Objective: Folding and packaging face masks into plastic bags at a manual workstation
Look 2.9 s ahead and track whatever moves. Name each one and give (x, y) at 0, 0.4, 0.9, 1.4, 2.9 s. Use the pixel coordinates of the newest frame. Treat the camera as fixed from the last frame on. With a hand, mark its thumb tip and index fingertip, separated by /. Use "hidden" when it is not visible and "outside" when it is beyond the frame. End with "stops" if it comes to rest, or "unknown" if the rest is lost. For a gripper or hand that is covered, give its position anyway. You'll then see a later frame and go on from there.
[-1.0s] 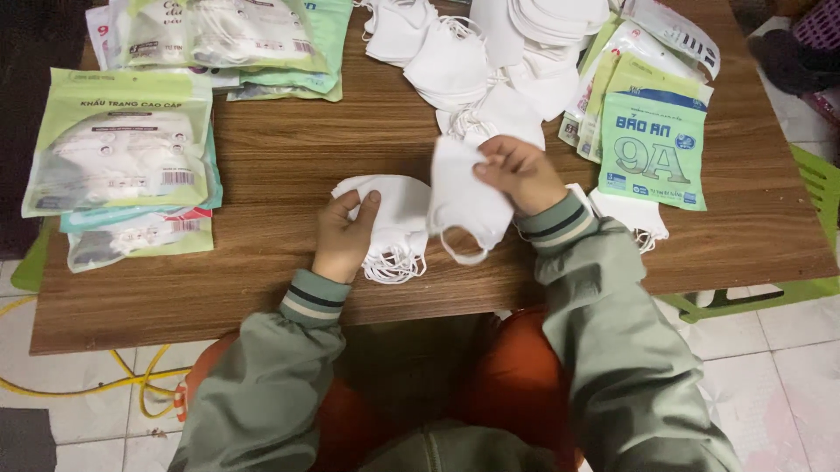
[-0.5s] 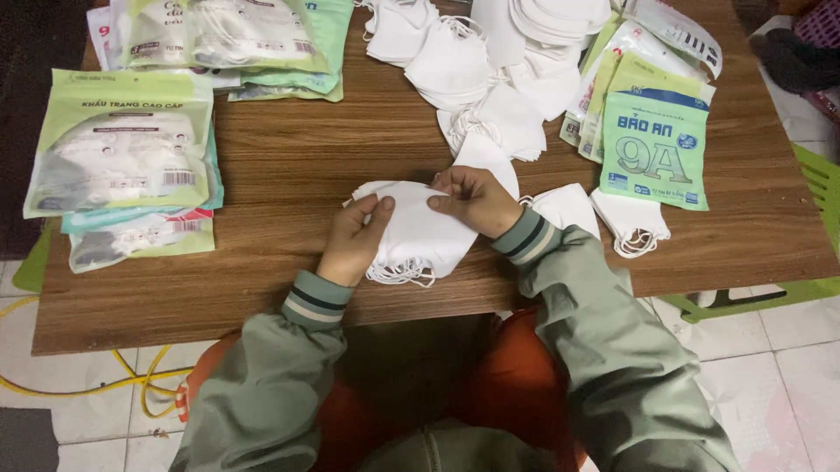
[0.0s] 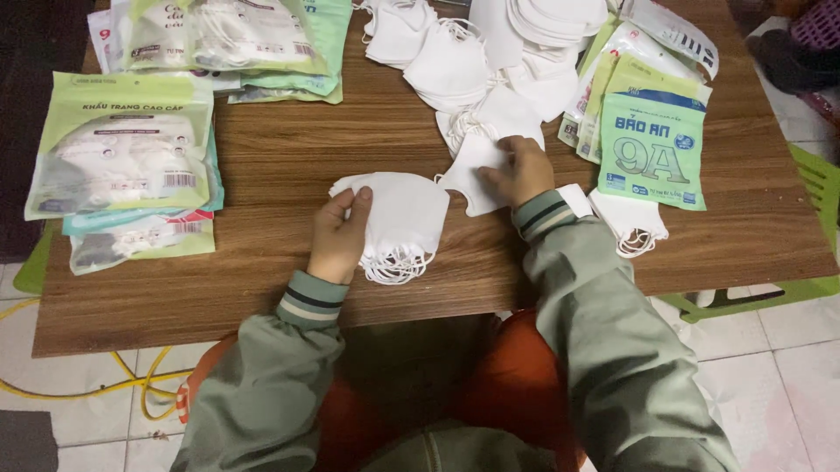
white folded face mask: (478, 174) (479, 177) (445, 218) (422, 231) (412, 214)
small bunch of white face masks: (499, 118) (499, 118) (499, 118) (499, 118) (487, 161)
left hand: (365, 190)/(375, 192) (365, 190)/(374, 192) (380, 195)/(386, 197) (405, 202)/(410, 207) (375, 193)/(380, 197)
right hand: (482, 171)/(500, 144) (490, 159)/(497, 151) (448, 185)/(447, 175) (425, 197)/(426, 189) (510, 164)/(519, 137)

